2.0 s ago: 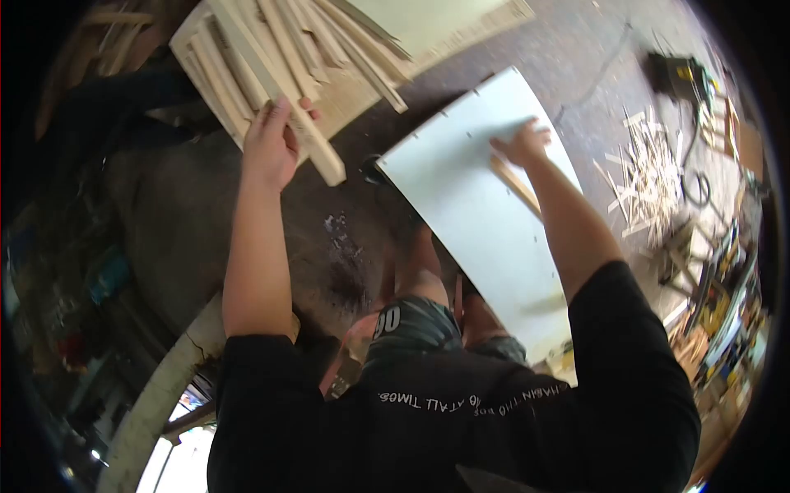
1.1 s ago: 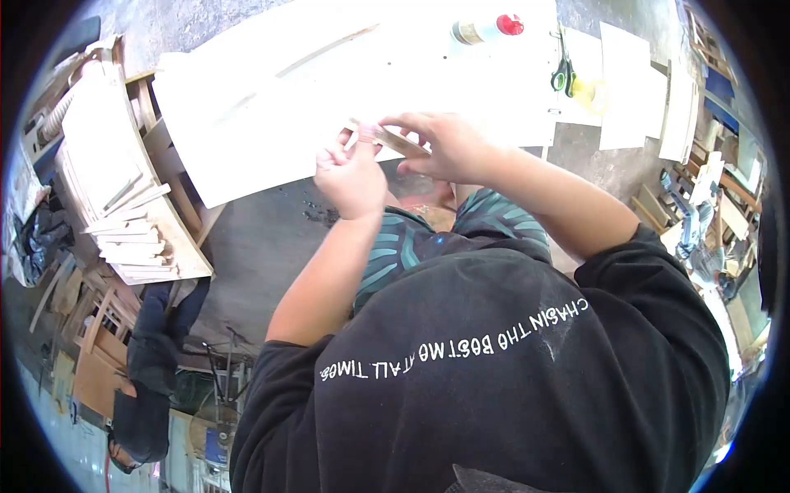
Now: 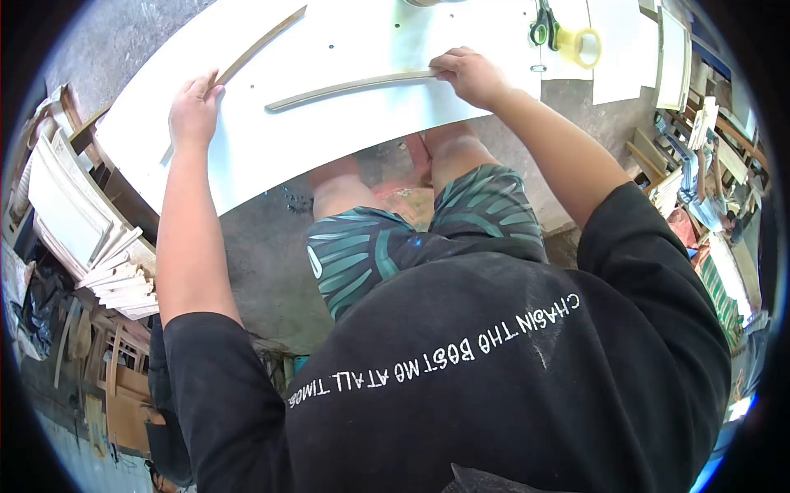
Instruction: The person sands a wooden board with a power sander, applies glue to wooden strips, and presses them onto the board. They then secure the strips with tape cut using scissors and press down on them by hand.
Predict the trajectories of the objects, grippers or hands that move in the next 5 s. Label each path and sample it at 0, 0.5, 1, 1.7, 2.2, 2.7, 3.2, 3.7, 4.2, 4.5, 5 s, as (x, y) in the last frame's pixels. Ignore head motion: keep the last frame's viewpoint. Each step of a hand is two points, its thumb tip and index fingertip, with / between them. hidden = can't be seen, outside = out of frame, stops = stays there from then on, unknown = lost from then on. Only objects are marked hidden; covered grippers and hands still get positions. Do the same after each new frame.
wooden strip: (358, 85) (382, 81) (392, 64) (387, 75) (411, 69) (432, 100) (395, 77) (388, 54) (375, 46) (389, 78) (445, 71)
wooden strip: (222, 80) (211, 143) (220, 141) (223, 143) (237, 152) (241, 153) (242, 151) (239, 147) (223, 130) (235, 142) (234, 138)
left hand: (219, 85)/(216, 71) (198, 149)/(201, 139) (227, 138)/(226, 126) (230, 139)/(232, 129) (256, 151)/(249, 141) (281, 137)/(279, 126) (273, 135)/(272, 122) (269, 130)/(270, 117) (249, 114)/(251, 100) (256, 130)/(262, 121) (181, 177)/(169, 171)
right hand: (440, 74)/(433, 66) (464, 71)/(460, 64) (452, 57)/(445, 38) (446, 70)/(445, 58) (462, 97)/(466, 88) (440, 77)/(440, 83) (395, 85)/(390, 65) (402, 78)/(404, 69) (397, 63)/(375, 52) (404, 81)/(379, 78) (182, 143)/(169, 135)

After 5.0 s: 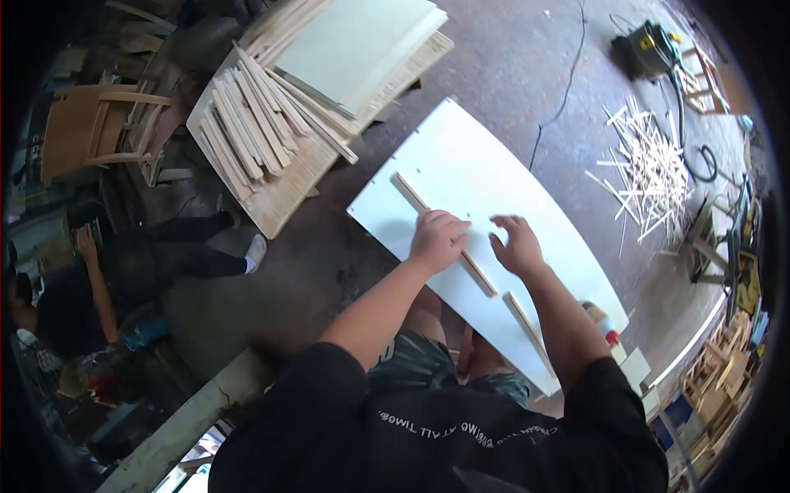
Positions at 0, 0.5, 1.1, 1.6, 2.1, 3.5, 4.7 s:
thin plywood sheet: (358, 43) (358, 43) (358, 43) (358, 43) (358, 43) (423, 152) (480, 252)
left hand: (466, 237)/(469, 225) (276, 58)/(275, 48) (280, 50)/(273, 42) (285, 47)/(278, 39) (300, 48)/(290, 45) (335, 199)/(345, 191) (411, 329)/(424, 311)
right hand: (495, 237)/(494, 220) (414, 153)/(417, 128) (413, 156)/(418, 130) (411, 153)/(417, 128) (412, 154)/(417, 129) (521, 220)/(488, 202) (551, 417)/(553, 411)

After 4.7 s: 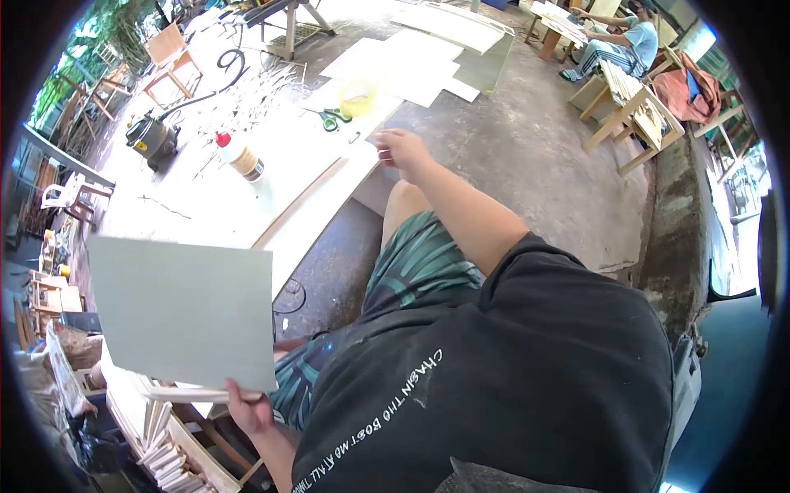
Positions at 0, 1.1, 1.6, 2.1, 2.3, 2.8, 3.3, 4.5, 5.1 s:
wooden strip: (309, 191) (309, 191) (309, 191) (309, 191) (309, 191) (309, 191) (309, 191) (309, 191) (301, 207)
wooden strip: (204, 392) hidden (174, 363) (207, 371) (209, 358) (213, 332) (211, 358) (210, 337) (209, 312)
wooden strip: (201, 399) hidden (170, 370) (199, 376) (198, 362) (200, 334) (196, 365) (197, 342) (197, 309)
thin plywood sheet: (185, 312) (120, 390) (124, 381) stops
thin plywood sheet: (413, 64) (426, 15) (239, 87) (182, 274) (187, 267) stops
roll of yellowish tape: (358, 100) (358, 100) (358, 100) (358, 100) (358, 100) (355, 100) (272, 104) (263, 149) (263, 149)
green-handled scissors: (330, 117) (330, 117) (330, 117) (330, 117) (330, 117) (330, 117) (330, 117) (222, 201) (232, 199)
left hand: (224, 382)/(228, 365) (133, 407)/(138, 402) (182, 349)/(187, 349) (222, 361)/(226, 360) (229, 351)/(232, 351) (238, 335)/(241, 340) (235, 350)/(241, 354) (235, 345)/(240, 345) (224, 334)/(220, 334)
right hand: (377, 135)/(375, 138) (467, 46)/(459, 44) (339, 95)/(335, 87) (214, 246)/(220, 236) (219, 241)/(228, 217) (359, 113)/(366, 98) (281, 123)/(283, 109) (224, 219)/(232, 201) (306, 203)/(295, 205)

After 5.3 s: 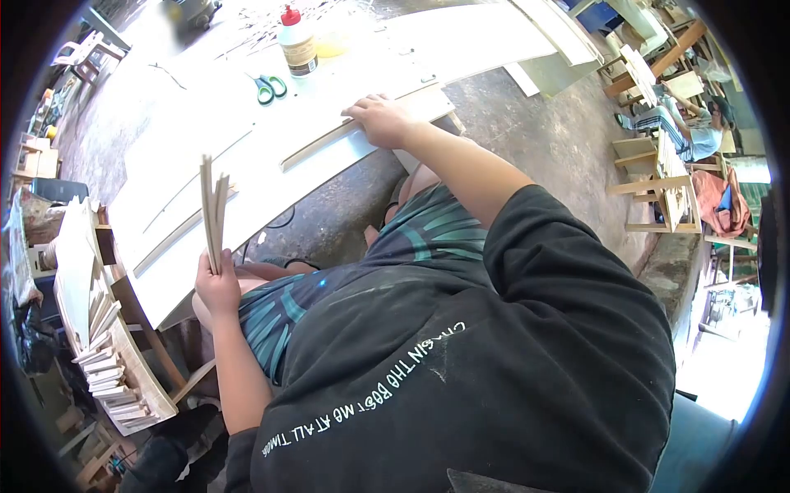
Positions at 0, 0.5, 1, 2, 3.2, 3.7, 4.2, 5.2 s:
wooden strip: (358, 121) (369, 147) (364, 137) (357, 135) (346, 114) (332, 98) stops
wooden strip: (220, 224) (205, 166) (237, 201) (240, 198) (225, 184) (265, 170) (279, 180) (248, 132)
wooden strip: (209, 216) (198, 169) (231, 199) (234, 197) (218, 181) (250, 168) (201, 196) (169, 226)
left hand: (226, 250)/(217, 247) (197, 216)/(188, 217) (215, 229)/(199, 223) (223, 231)/(207, 231) (201, 218)/(192, 212) (249, 210)/(253, 218) (221, 235)/(216, 236) (224, 237)/(221, 238)
right hand: (362, 122)/(348, 119) (371, 154)/(366, 146) (366, 138)/(363, 134) (362, 134)/(357, 133) (344, 120)/(331, 114) (307, 150)/(305, 124) (316, 136)/(318, 130) (249, 156)/(249, 128)

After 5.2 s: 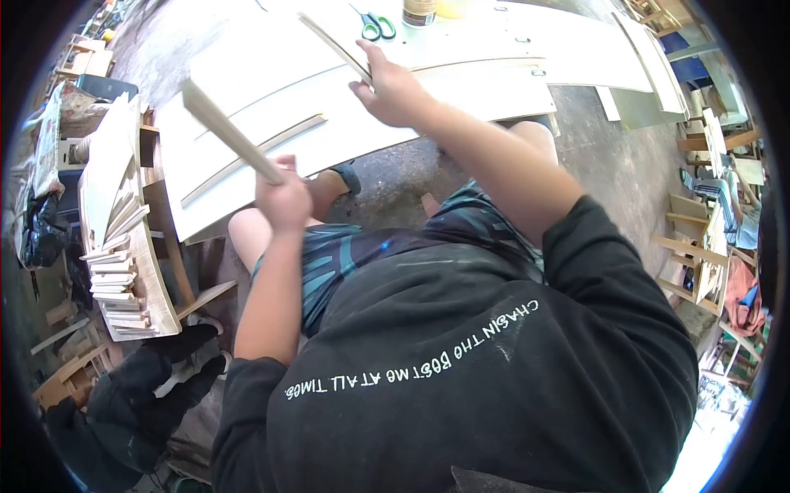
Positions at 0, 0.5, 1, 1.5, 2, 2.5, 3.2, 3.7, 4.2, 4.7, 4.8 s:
wooden strip: (463, 62) (463, 62) (463, 62) (463, 62) (463, 62) (463, 62) (463, 62) (495, 56) (513, 51) (540, 50) (540, 53)
wooden strip: (249, 154) (245, 154) (245, 152) (246, 153) (246, 152) (230, 150) (231, 148) (232, 149) (228, 151) (246, 138) (249, 136)
wooden strip: (352, 62) (371, 95) (367, 91) (390, 51) (374, 75) (365, 89) (362, 83) (387, 74) stops
wooden strip: (235, 136) (214, 127) (215, 126) (213, 127) (213, 126) (197, 128) (200, 124) (201, 122) (202, 120) (224, 106) (247, 105)
left hand: (295, 162)/(290, 163) (234, 157)/(224, 162) (234, 154)/(223, 162) (231, 155)/(222, 163) (231, 154)/(222, 165) (215, 153)/(208, 165) (214, 153)/(208, 164) (213, 152)/(210, 162) (214, 152)/(210, 162) (236, 141)/(226, 147) (255, 144)/(244, 146)
right hand: (352, 85)/(357, 58) (386, 89)/(372, 84) (381, 92)/(368, 78) (365, 75)/(383, 73) (375, 71)/(382, 82) (352, 93)/(355, 84) (345, 90)/(342, 83) (468, 72)/(464, 62) (475, 61)/(466, 55) (513, 62)/(503, 53) (512, 67)/(501, 58)

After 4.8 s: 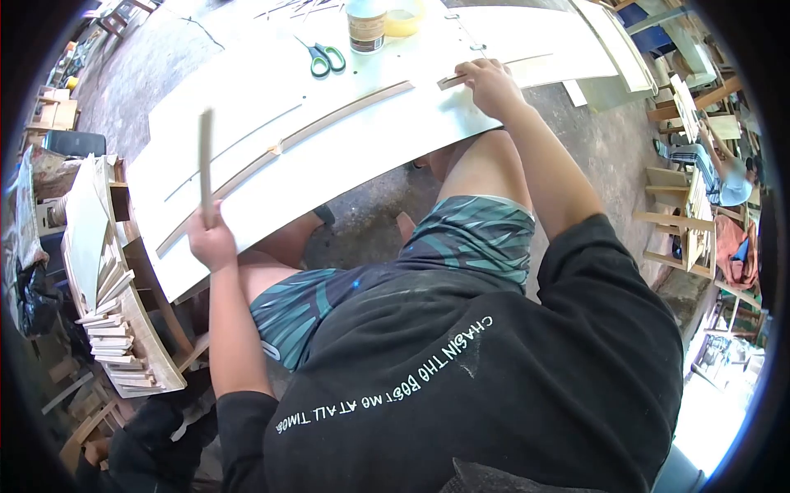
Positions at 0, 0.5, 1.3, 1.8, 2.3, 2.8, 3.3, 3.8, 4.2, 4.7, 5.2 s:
wooden strip: (496, 67) (408, 136) (436, 143) (468, 51) (464, 58) stops
wooden strip: (216, 195) (216, 195) (212, 201) (214, 199) (210, 198) (224, 224) (228, 228) stops
wooden strip: (346, 110) (346, 110) (346, 110) (346, 110) (338, 113) (361, 136) (354, 148) (348, 151) (348, 151) (346, 153) (366, 143)
wooden strip: (206, 170) (338, 135) (428, 138) (465, 43) stops
left hand: (222, 204)/(212, 207) (320, 172)/(306, 168) (256, 186)/(241, 175) (252, 184)/(239, 170) (246, 176)/(238, 166) (251, 193)/(250, 194) (273, 201)/(261, 194) (275, 202)/(264, 195) (274, 203)/(263, 196) (273, 202)/(263, 197) (265, 211)/(253, 204)
right hand: (468, 82)/(456, 73) (400, 143)/(393, 123) (439, 146)/(436, 131) (475, 54)/(468, 38) (342, 120)/(330, 110) (363, 128)/(355, 128) (349, 155)/(341, 148) (349, 154)/(339, 148) (349, 154)/(339, 148) (349, 154)/(339, 149) (359, 81)/(365, 59)

